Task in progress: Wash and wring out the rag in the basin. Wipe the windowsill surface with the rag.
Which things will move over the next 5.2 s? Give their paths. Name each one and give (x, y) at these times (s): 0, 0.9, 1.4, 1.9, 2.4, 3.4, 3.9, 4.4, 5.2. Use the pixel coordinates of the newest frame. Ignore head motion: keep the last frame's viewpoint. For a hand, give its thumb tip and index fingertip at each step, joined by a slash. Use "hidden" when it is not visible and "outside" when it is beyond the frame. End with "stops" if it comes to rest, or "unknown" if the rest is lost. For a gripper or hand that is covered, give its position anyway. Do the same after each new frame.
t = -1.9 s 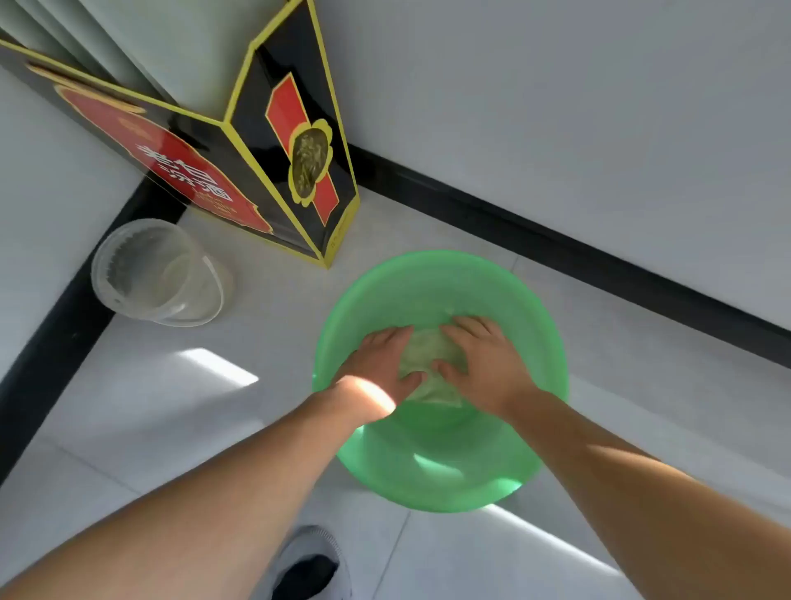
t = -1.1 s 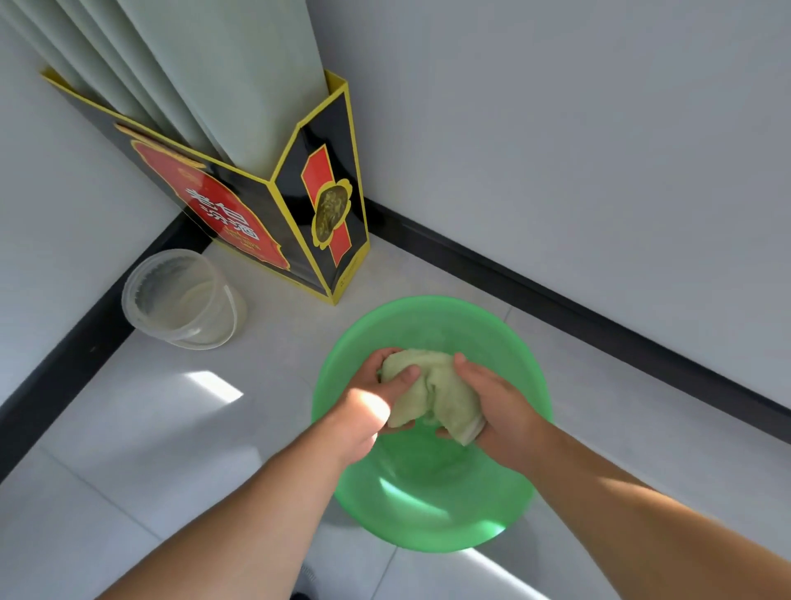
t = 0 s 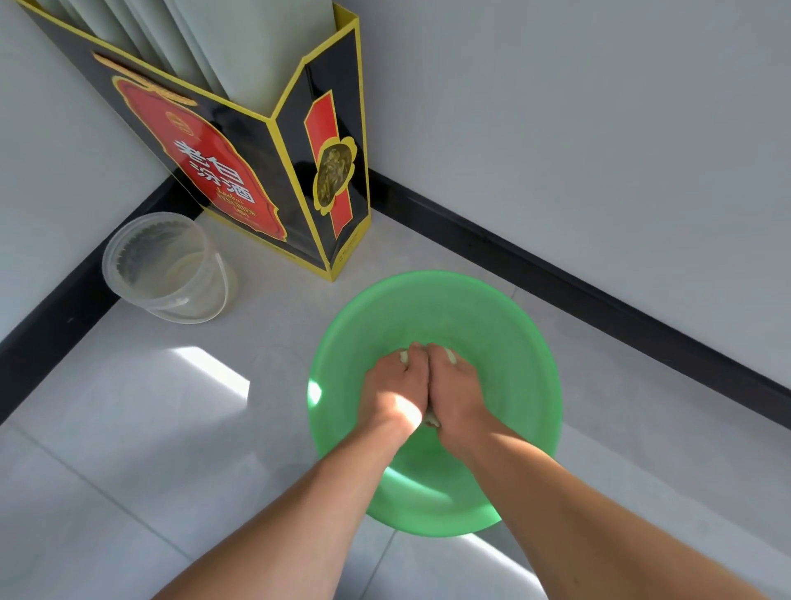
light green rag: (429, 393) (431, 380) (422, 401) (427, 380) (444, 361) hidden hidden hidden hidden
left hand: (412, 342)/(420, 373) (423, 318)/(420, 344) (406, 354)/(413, 382) (421, 334)/(420, 363) (438, 337)/(415, 349) unknown
right hand: (422, 355)/(419, 368) (428, 327)/(415, 344) (424, 369)/(417, 374) (433, 334)/(425, 356) (454, 343)/(461, 337) unknown

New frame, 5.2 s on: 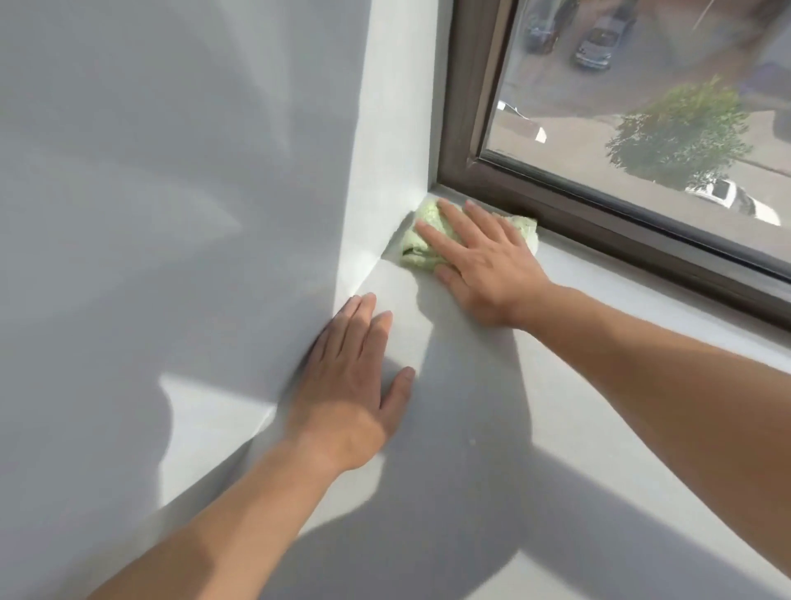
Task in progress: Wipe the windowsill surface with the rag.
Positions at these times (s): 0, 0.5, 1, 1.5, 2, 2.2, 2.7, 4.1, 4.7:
light green rag: (463, 238) (451, 234) (445, 309) (447, 269) (462, 287) (438, 357) (529, 281) outside (268, 559)
left hand: (404, 366)/(384, 317) (400, 361)/(381, 312) (365, 425)/(355, 372) (366, 436)/(349, 373) (357, 433)/(327, 377) (352, 454)/(335, 398) (334, 497)/(327, 439) outside/(232, 590) outside
right hand: (438, 263)/(422, 223) (411, 255)/(405, 214) (408, 344)/(392, 293) (413, 281)/(403, 241) (424, 287)/(422, 246) (407, 375)/(390, 327) (492, 273)/(499, 236) outside/(367, 597) outside/(207, 555)

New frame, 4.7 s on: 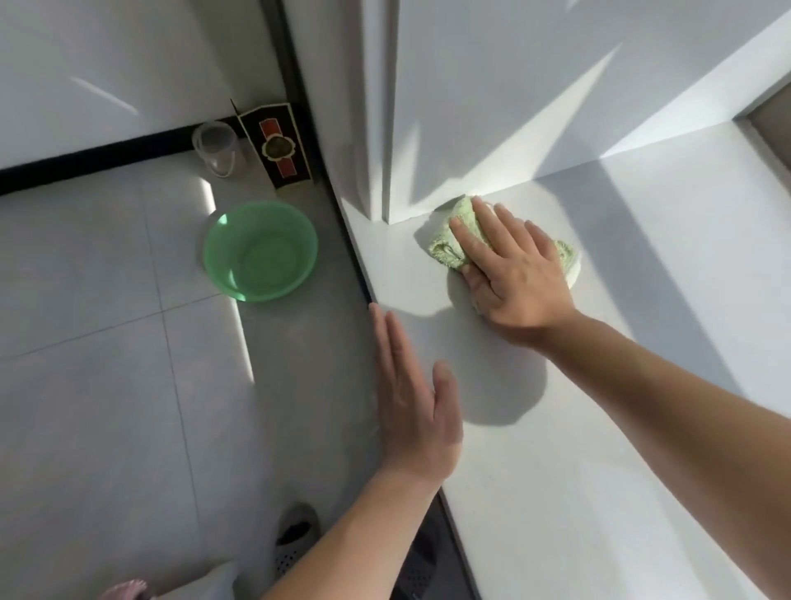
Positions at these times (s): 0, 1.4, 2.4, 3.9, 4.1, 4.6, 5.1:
light green rag: (498, 247) (717, 271) (754, 288) (645, 314) (696, 330) (699, 362) (639, 368)
left hand: (435, 361)/(387, 312) (582, 286)/(569, 264) (637, 273)/(646, 242) (544, 262)/(566, 235) (530, 273)/(552, 235) (538, 269)/(551, 247) (501, 278)/(530, 250)
right hand: (467, 263)/(454, 224) (690, 264)/(688, 227) (720, 279)/(734, 248) (600, 296)/(633, 269) (655, 310)/(685, 288) (666, 334)/(713, 316) (600, 343)/(643, 319)

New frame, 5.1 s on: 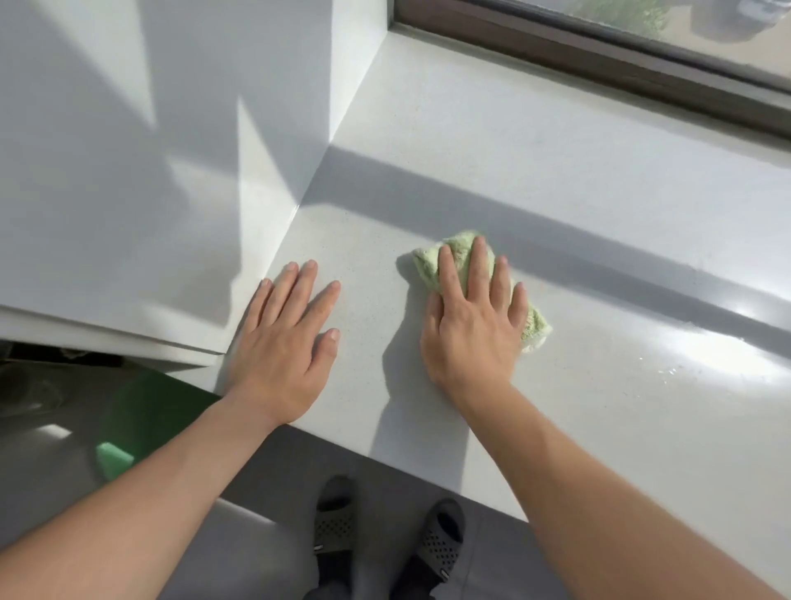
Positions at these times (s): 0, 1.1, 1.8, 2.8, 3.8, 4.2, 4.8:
light green rag: (478, 289) (478, 419) (515, 397) (616, 227) (559, 137) (648, 133) (630, 166)
left hand: (328, 326)/(329, 277) (337, 348)/(344, 311) (432, 341)/(431, 293) (458, 301)/(448, 270) (501, 193)/(482, 153) (499, 190)/(490, 145) (505, 186)/(493, 144)
right hand: (440, 298)/(450, 251) (435, 427)/(448, 379) (479, 419)/(475, 365) (581, 223)/(591, 186) (531, 147)/(527, 111) (620, 136)/(624, 106) (606, 179)/(601, 145)

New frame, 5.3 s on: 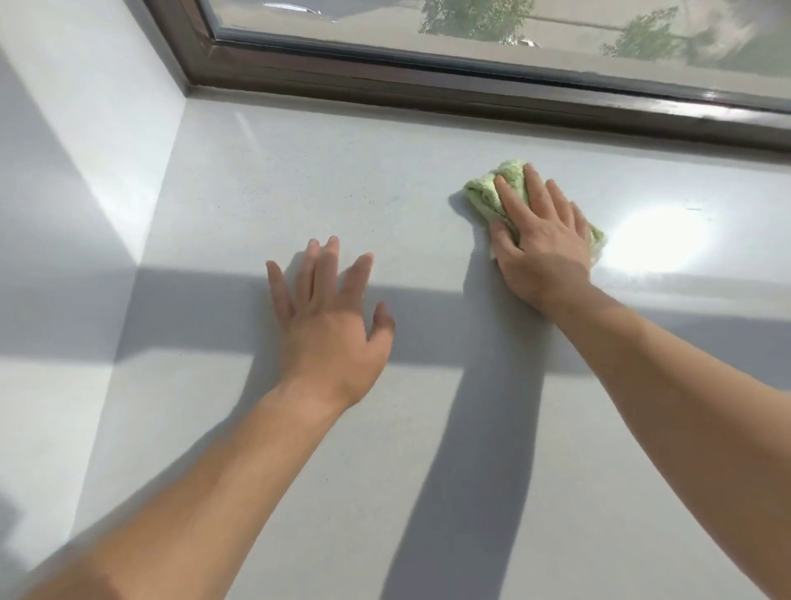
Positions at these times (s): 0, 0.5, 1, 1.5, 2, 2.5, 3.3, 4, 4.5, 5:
light green rag: (529, 213) (532, 263) (529, 367) (535, 427) (555, 498) (578, 577) (674, 440) (618, 369) (640, 265) (627, 205)
left hand: (381, 302)/(365, 257) (413, 374)/(391, 312) (413, 374)/(390, 309) (403, 378)/(375, 341) (382, 530)/(372, 444) (403, 530)/(380, 441) (511, 442)/(485, 371) (513, 440)/(487, 368) (502, 298)/(487, 249) (513, 288)/(493, 232)
right hand: (499, 221)/(500, 180) (498, 279)/(497, 231) (493, 400)/(479, 344) (509, 465)/(485, 407) (515, 527)/(501, 458) (527, 586)/(541, 516) (630, 450)/(629, 393) (595, 393)/(570, 341) (609, 271)/(605, 229) (592, 200)/(594, 164)

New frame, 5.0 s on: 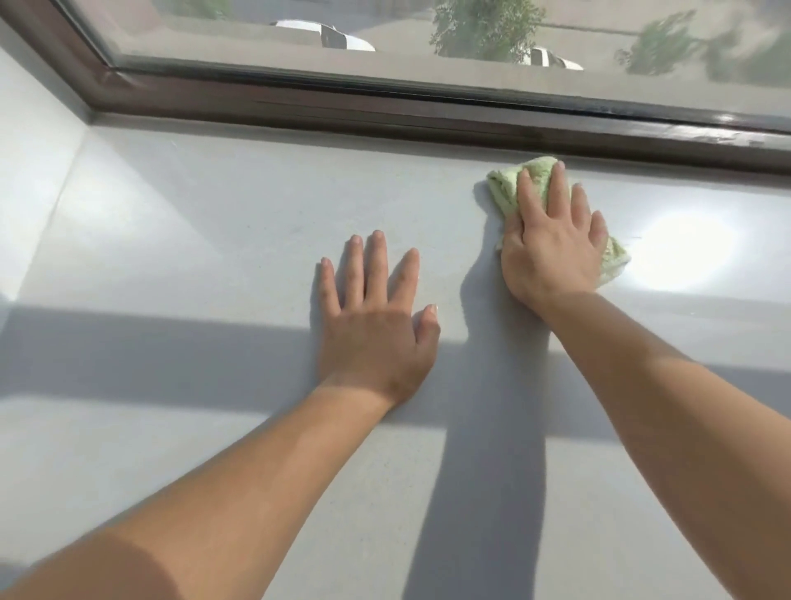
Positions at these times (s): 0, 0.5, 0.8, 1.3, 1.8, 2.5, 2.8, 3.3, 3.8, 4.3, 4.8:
light green rag: (552, 218) (560, 175) (568, 191) (611, 231) (572, 319) (642, 367) (611, 455) (652, 515) outside outside (697, 511)
left hand: (423, 304)/(407, 246) (422, 283)/(404, 226) (413, 282)/(397, 226) (415, 286)/(399, 230) (479, 391)/(458, 328) (488, 476)/(462, 402) (487, 475)/(462, 402) (492, 470)/(477, 405) (500, 483)/(482, 416) (530, 487)/(505, 421) (571, 434)/(540, 371)
right hand: (515, 213)/(520, 175) (532, 178)/(529, 142) (541, 195)/(540, 158) (572, 228)/(583, 186) (540, 342)/(533, 291) (606, 381)/(606, 328) (588, 489)/(565, 431) (614, 547)/(599, 477) outside/(598, 547) outside/(618, 596) (665, 552)/(639, 484)

